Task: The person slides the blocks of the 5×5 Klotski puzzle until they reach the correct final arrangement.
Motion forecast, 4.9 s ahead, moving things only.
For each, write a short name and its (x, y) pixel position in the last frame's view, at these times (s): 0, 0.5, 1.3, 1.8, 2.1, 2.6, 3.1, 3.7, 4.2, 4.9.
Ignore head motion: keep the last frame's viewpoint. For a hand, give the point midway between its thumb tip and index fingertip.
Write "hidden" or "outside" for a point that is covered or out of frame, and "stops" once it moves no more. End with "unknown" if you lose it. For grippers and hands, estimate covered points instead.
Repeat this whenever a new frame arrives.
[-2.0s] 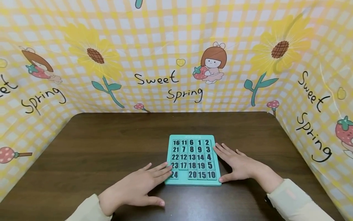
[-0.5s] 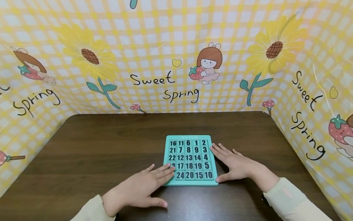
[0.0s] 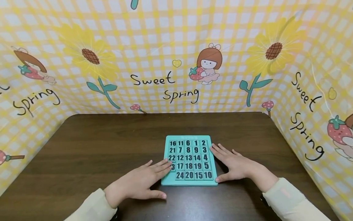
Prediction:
teal tile number 23: (172, 167) (171, 170) (170, 175) stops
teal tile number 22: (172, 158) (172, 158) (172, 158) (172, 161) (172, 164) (171, 166) stops
teal tile number 21: (173, 150) (173, 150) (173, 150) (173, 150) (173, 150) (173, 150) (172, 150) hidden hidden (172, 158)

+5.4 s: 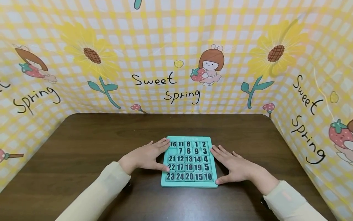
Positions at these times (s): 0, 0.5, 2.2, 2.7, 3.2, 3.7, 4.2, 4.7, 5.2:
teal tile number 11: (181, 144) (181, 144) (179, 144) (173, 144) hidden hidden hidden hidden hidden
teal tile number 6: (188, 144) (188, 144) (188, 144) (188, 144) (188, 144) (184, 144) (181, 144) hidden hidden

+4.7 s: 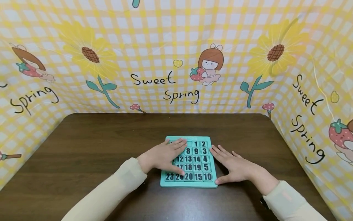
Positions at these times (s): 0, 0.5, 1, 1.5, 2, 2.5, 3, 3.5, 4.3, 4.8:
teal tile number 1: (196, 144) (196, 144) (194, 144) (188, 144) hidden hidden hidden (188, 144) stops
teal tile number 2: (204, 144) (204, 144) (204, 144) (204, 144) (204, 144) (201, 144) (198, 144) stops
left hand: (180, 157) (189, 156) (188, 156) (181, 156) unknown

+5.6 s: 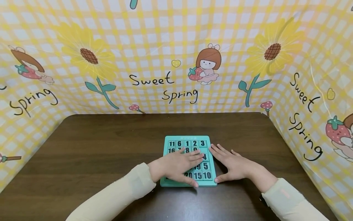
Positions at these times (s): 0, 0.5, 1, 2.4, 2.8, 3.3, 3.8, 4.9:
teal tile number 5: (205, 166) (205, 166) (205, 166) hidden (205, 157) stops
teal tile number 10: (207, 175) (207, 175) (207, 175) (207, 175) (207, 175) (207, 175) hidden (205, 166)

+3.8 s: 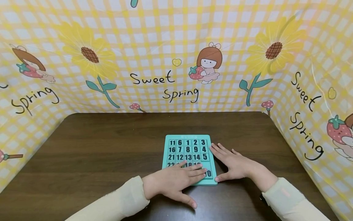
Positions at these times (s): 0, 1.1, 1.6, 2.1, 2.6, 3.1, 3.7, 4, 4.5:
teal tile number 15: (198, 175) (198, 175) (198, 174) (204, 174) (206, 174) stops
teal tile number 20: hidden hidden hidden hidden hidden (189, 175) (193, 175) (195, 174) (198, 174)

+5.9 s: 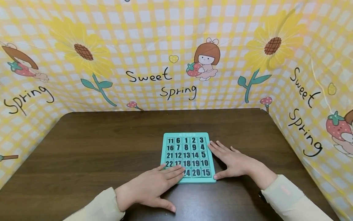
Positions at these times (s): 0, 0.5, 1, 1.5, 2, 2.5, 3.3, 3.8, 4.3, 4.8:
teal tile number 23: hidden hidden (168, 174) (175, 174) stops
teal tile number 22: (169, 164) (169, 164) (169, 164) (169, 164) (169, 164) (169, 165) (168, 172) stops
teal tile number 21: (169, 155) (169, 155) (169, 155) (169, 155) (169, 155) (169, 155) (169, 155) (170, 156) (170, 161) (170, 164)

